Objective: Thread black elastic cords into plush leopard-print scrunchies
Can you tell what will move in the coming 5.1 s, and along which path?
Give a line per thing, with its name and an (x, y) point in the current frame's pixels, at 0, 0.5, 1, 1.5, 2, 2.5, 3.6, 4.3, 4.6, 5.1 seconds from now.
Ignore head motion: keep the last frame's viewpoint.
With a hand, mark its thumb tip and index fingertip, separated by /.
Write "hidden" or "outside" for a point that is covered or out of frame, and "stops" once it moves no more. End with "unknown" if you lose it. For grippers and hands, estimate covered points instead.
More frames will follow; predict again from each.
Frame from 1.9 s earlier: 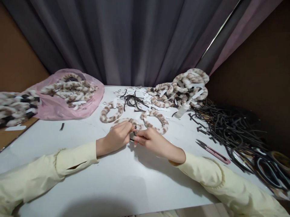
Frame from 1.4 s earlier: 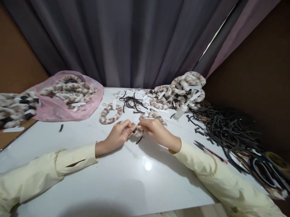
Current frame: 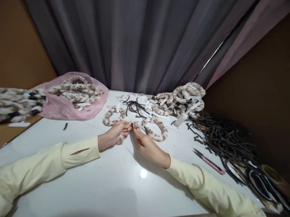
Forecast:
plush leopard-print scrunchie: (127, 131) (128, 131) (128, 131) (128, 129) (132, 132) (132, 133) (129, 129) (131, 131) stops
black elastic cord: (132, 126) (133, 126) (134, 128) (134, 138) (138, 132) (138, 134) (133, 125) (134, 124) (137, 128) (136, 131)
left hand: (133, 125)/(128, 126) (134, 125)/(129, 126) (135, 126)/(129, 127) (133, 126)/(131, 128) (135, 130)/(134, 133) (137, 132)/(135, 136) (134, 122)/(128, 125) (135, 125)/(131, 125) (139, 124)/(132, 128) (132, 126)/(132, 127)
right hand: (138, 141)/(129, 129) (133, 132)/(132, 130) (133, 132)/(135, 133) (134, 136)/(136, 145) (141, 128)/(140, 133) (138, 127)/(138, 132) (139, 137)/(134, 133) (138, 134)/(137, 133) (135, 133)/(135, 139) (134, 136)/(138, 146)

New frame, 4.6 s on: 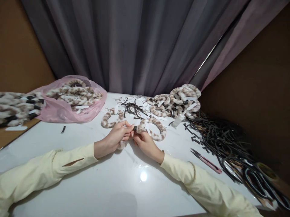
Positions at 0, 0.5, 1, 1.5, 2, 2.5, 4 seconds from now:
black elastic cord: (135, 129) (134, 132) (134, 135) (136, 135) (138, 132) (131, 126) (133, 131)
left hand: (137, 125)/(130, 129) (130, 128)/(130, 129) (132, 129)/(133, 133) (136, 131)/(133, 134) (136, 133)/(132, 136) (131, 125)/(127, 124) (128, 128)/(130, 130)
right hand: (133, 135)/(133, 141) (132, 137)/(136, 147) (139, 136)/(135, 136) (138, 129)/(136, 134) (146, 125)/(141, 120) (136, 140)/(131, 132) (132, 137)/(132, 146)

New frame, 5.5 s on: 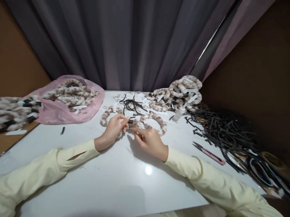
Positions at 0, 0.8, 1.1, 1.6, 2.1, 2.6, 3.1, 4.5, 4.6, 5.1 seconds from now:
plush leopard-print scrunchie: (126, 127) (131, 132) (134, 130) (131, 131) (131, 131) (132, 131) (132, 130) (127, 134) stops
black elastic cord: (130, 122) (134, 125) (134, 128) (134, 131) (135, 129) (137, 130) (137, 127) (138, 129) stops
left hand: (131, 118)/(127, 121) (137, 126)/(131, 127) (134, 123)/(131, 126) (133, 125)/(132, 128) (134, 124)/(132, 128) (136, 127)/(134, 125) (136, 124)/(134, 122) (137, 129)/(135, 130) stops
right hand: (135, 133)/(130, 129) (134, 128)/(131, 132) (132, 130)/(133, 137) (138, 136)/(134, 133) (141, 129)/(135, 130) (137, 125)/(139, 132) (133, 131)/(132, 129) (138, 131)/(136, 131) (137, 133)/(136, 132) (136, 132)/(134, 132)

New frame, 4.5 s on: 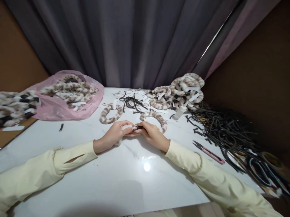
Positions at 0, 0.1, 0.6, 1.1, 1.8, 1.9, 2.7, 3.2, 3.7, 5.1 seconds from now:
plush leopard-print scrunchie: (127, 132) (127, 132) (127, 132) (128, 131) (128, 133) (128, 133) (128, 132) (136, 136) stops
black elastic cord: (139, 127) (138, 128) (138, 127) (136, 127) (140, 134) (140, 134) (140, 135) (148, 134) (146, 136) (146, 137)
left hand: (137, 127)/(135, 127) (137, 127)/(134, 129) (137, 127)/(135, 128) (136, 128)/(135, 128) (135, 136)/(139, 134) (134, 138)/(139, 135) (132, 142)/(140, 141) (154, 138)/(154, 145) (151, 141)/(148, 142) (142, 139)/(147, 140)
right hand: (138, 129)/(136, 128) (137, 130)/(136, 129) (136, 130)/(135, 130) (136, 126)/(134, 127) (139, 131)/(140, 135) (139, 132)/(139, 134) (138, 135)/(139, 136) (153, 140)/(146, 137) (148, 140)/(143, 132) (151, 139)/(145, 134)

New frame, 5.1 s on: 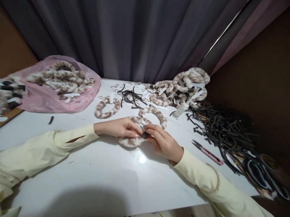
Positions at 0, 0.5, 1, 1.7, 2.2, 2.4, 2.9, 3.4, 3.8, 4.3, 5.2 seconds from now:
plush leopard-print scrunchie: (131, 133) (131, 136) (129, 136) (126, 134) (126, 134) (126, 133) (126, 133) (125, 131) stops
black elastic cord: (145, 135) (145, 136) (143, 134) (140, 132) (139, 132) (140, 130) (141, 131) (141, 127) stops
small translucent glue bottle: (180, 110) (180, 110) (180, 110) (180, 110) (180, 110) (180, 110) (180, 110) (181, 110) (177, 106) (164, 127) (161, 128)
left hand: (139, 137)/(145, 138) (134, 140)/(138, 144) (146, 138)/(138, 144) (146, 134)/(140, 138) (144, 131)/(139, 134) (144, 130)/(141, 135) (145, 130)/(142, 134) (144, 125)/(141, 129) stops
right hand: (150, 138)/(144, 132) (150, 138)/(144, 133) (149, 139)/(142, 134) (143, 138)/(148, 140) (142, 138)/(139, 141) (143, 137)/(139, 142) (146, 136)/(140, 137) (184, 109)/(195, 102) (175, 107)/(174, 110) (159, 128)/(164, 127) (156, 127)/(160, 128)

